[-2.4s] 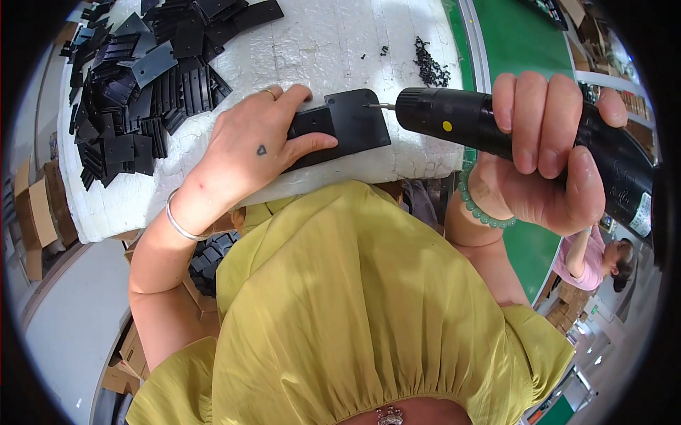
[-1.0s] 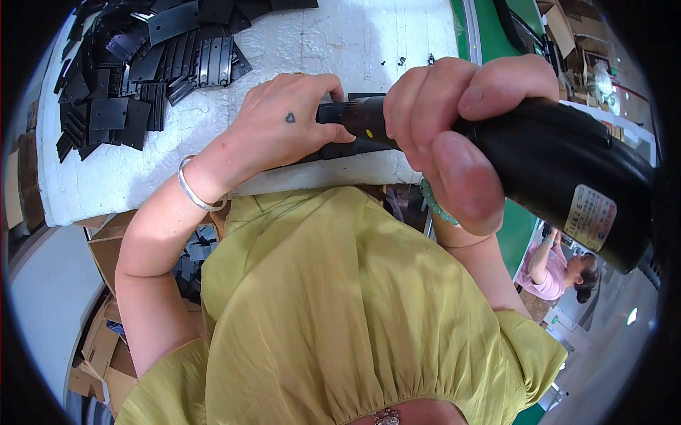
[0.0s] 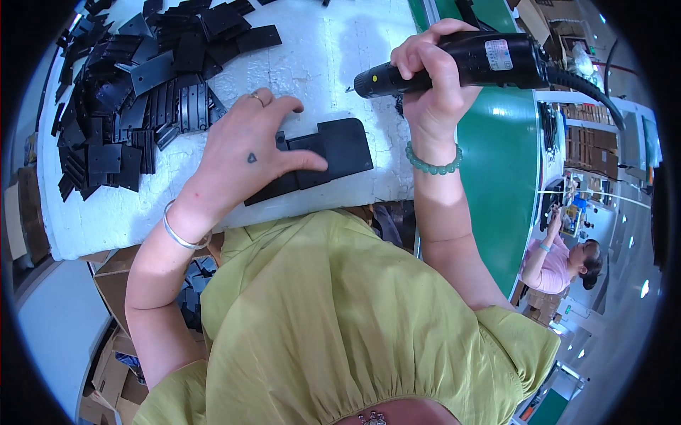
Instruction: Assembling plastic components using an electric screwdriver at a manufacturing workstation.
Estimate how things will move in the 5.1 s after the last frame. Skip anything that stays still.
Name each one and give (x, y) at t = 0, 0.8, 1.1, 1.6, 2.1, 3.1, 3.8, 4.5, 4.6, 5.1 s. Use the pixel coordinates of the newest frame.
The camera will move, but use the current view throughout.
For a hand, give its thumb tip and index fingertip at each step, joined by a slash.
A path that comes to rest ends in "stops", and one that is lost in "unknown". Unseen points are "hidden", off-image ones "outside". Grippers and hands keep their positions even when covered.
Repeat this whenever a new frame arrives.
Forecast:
black electric screwdriver: (458, 64) (514, 184) (499, 197) (440, 234) (413, 242) (462, 206) (462, 152) (446, 113) (464, 128) (455, 164)
black hinged plastic assembly: (314, 157) (316, 164) (316, 164) (310, 160) (309, 159) (306, 143) (350, 152) (58, 209) (52, 204) (54, 209)
left hand: (312, 154)/(296, 111) (348, 143)/(351, 133) (333, 157)/(357, 116) (299, 164)/(291, 128) (303, 164)/(294, 130) (298, 151)/(292, 112) (190, 131)/(247, 143) (49, 231)/(45, 228) (40, 208)/(30, 208) outside
right hand: (431, 49)/(445, 26) (533, 235)/(579, 184) (515, 253)/(569, 204) (419, 275)/(463, 229) (377, 276)/(409, 239) (490, 229)/(522, 169) (387, 200)/(413, 120) (422, 101)/(425, 52) (424, 118)/(437, 68) (395, 168)/(432, 116)

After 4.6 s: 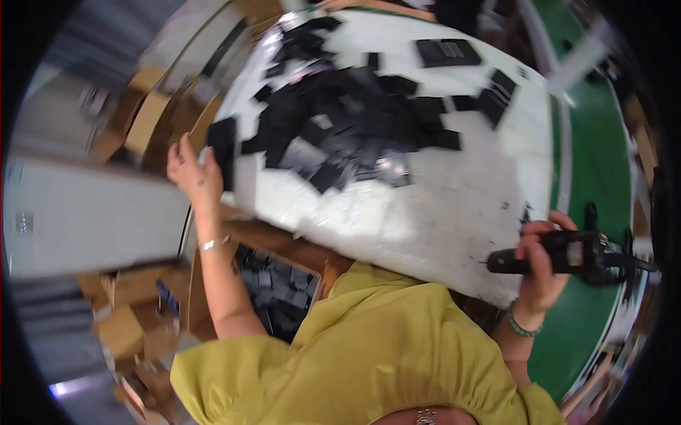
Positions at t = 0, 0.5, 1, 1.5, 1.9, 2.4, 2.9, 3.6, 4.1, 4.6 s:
black electric screwdriver: (551, 255) (538, 279) (586, 235) (585, 227) (594, 249) (594, 256) (574, 226) (584, 250) (584, 271) (583, 271)
black hinged plastic assembly: (222, 152) (237, 162) stops
black hinged plastic assembly: (496, 97) (497, 97) (478, 219) (446, 244) stops
left hand: (207, 145)/(196, 137) (498, 116)/(475, 75) (441, 231)/(475, 186) (480, 216)/(493, 190) (506, 205)/(506, 197) (501, 201)/(505, 194) (320, 67)/(327, 44) (481, 215)/(488, 207) (481, 228)/(494, 212) (446, 160)/(456, 144)
right hand: (529, 242)/(548, 208) (501, 270)/(535, 242) (583, 217)/(594, 206) (582, 211)/(592, 196) (598, 236)/(612, 219) (599, 252)/(618, 229) (571, 217)/(580, 193) (594, 250)/(610, 220) (585, 289)/(610, 256) (587, 281)/(612, 246)

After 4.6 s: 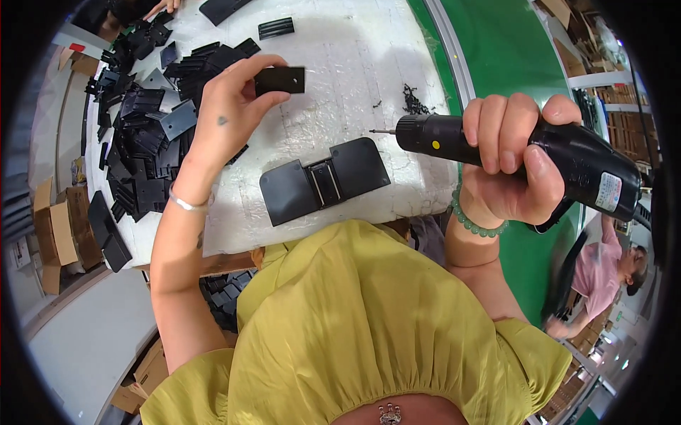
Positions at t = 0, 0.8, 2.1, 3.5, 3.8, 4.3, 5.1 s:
black electric screwdriver: (521, 152) (517, 157) (440, 206) (500, 134) (480, 80) (501, 100) (540, 173)
black hinged plastic assembly: (325, 181) (325, 181) (331, 182) (341, 173) (339, 174) (334, 178) (334, 178)
small black plastic plate: (280, 80) (309, 150) (319, 174) (326, 164) (324, 164) hidden hidden
left hand: (280, 94)/(281, 71) (301, 148)/(303, 116) (332, 184)/(322, 161) (333, 170)/(328, 146) (326, 168)/(319, 137) (361, 125)/(360, 103) (382, 140)/(379, 128)
right hand: (536, 165)/(561, 98) (553, 165)/(572, 103) (429, 216)/(448, 137) (530, 131)/(533, 70) (457, 64)/(464, 37) (505, 84)/(508, 48) (582, 214)/(610, 164)

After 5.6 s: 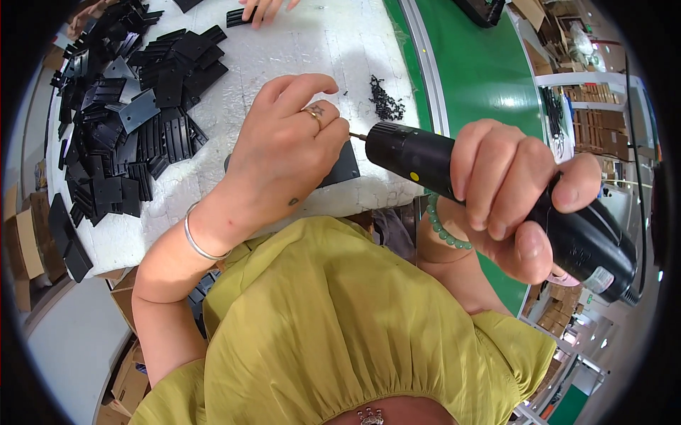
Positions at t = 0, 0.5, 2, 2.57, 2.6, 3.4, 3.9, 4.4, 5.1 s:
black electric screwdriver: (505, 193) (461, 192) (345, 255) (429, 127) (414, 129) (343, 133) (341, 114) (460, 76) (461, 70)
black hinged plastic assembly: (338, 167) (300, 168) (306, 172) (273, 68) (287, 73) (207, 144) (74, 257) hidden hidden
black hinged plastic assembly: hidden hidden hidden (254, 8) (254, 8) (254, 8) (254, 8) (254, 8) (276, 9)
small black plastic plate: hidden (292, 157) (297, 165) (257, 93) (274, 102) hidden hidden hidden hidden
left hand: (334, 136)/(327, 132) (290, 158)/(283, 130) (299, 167)/(288, 145) (250, 90)/(233, 51) (263, 100)/(245, 58) (177, 212)/(179, 198) (78, 289)/(78, 276) (76, 293)/(70, 286) (259, 32)/outside
right hand: (523, 246)/(576, 200) (517, 223)/(552, 163) (326, 288)/(348, 258) (420, 107)/(430, 61) (392, 116)/(406, 65) (324, 142)/(324, 66) (308, 123)/(296, 73) (442, 59)/(441, 26) (443, 51)/(453, 30)

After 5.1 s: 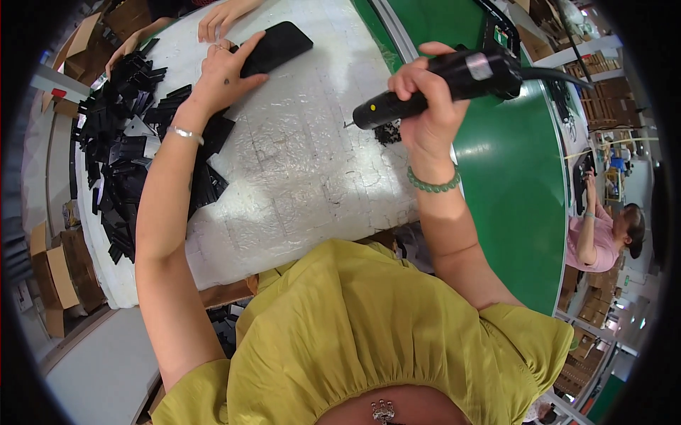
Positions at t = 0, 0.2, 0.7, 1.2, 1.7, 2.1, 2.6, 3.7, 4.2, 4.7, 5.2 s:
black electric screwdriver: (438, 85) (477, 110) (484, 149) (464, 245) (395, 184) (368, 173) (347, 163) (485, 90) (511, 147) (508, 176) (502, 196)
black hinged plastic assembly: (268, 52) (294, 106) (329, 191) (329, 191) (309, 194) (314, 197) (314, 196) (325, 180) stops
left hand: (258, 76)/(261, 34) (273, 143)/(288, 87) (323, 185)/(335, 156) (326, 188)/(330, 181) (302, 200)/(282, 145) (309, 191)/(299, 171) (308, 190)/(301, 171) (347, 136)/(348, 116) (377, 145)/(374, 135) (327, 126)/(338, 134) (330, 136)/(340, 150)
right hand: (417, 71)/(423, 47) (489, 95)/(490, 56) (532, 154)/(536, 80) (498, 289)/(545, 238) (387, 181)/(363, 111) (326, 179)/(307, 126) (293, 178)/(297, 145) (469, 68)/(479, 50) (540, 153)/(560, 99) (562, 220)/(588, 167) (550, 249)/(587, 195)

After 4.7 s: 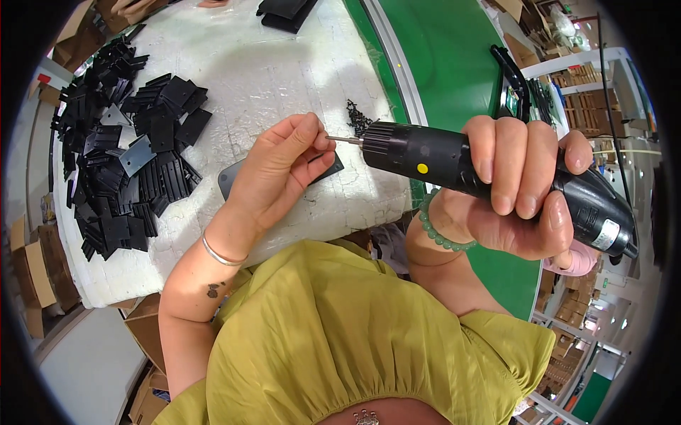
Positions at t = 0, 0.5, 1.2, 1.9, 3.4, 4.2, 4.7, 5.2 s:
black electric screwdriver: (500, 175) (495, 195) (390, 221) (331, 223) (365, 121) (363, 117) (350, 110) (376, 130)
black hinged plastic assembly: (293, 175) (293, 175) (284, 172) (283, 172) (262, 115) (67, 184) (76, 251) (57, 244)
left hand: (307, 119)/(318, 128) (310, 129)/(319, 144) (273, 161)/(260, 127) (290, 174)/(274, 149) (174, 82)/(241, 70) (79, 229)/(78, 211) (82, 269)/(75, 273) (202, 62)/(199, 45)
right hand: (556, 221)/(583, 169) (544, 251)/(584, 196) (377, 239)/(392, 177) (282, 235)/(311, 190) (301, 150)/(305, 101) (325, 118)/(324, 85) (308, 125)/(316, 85) (324, 135)/(343, 104)

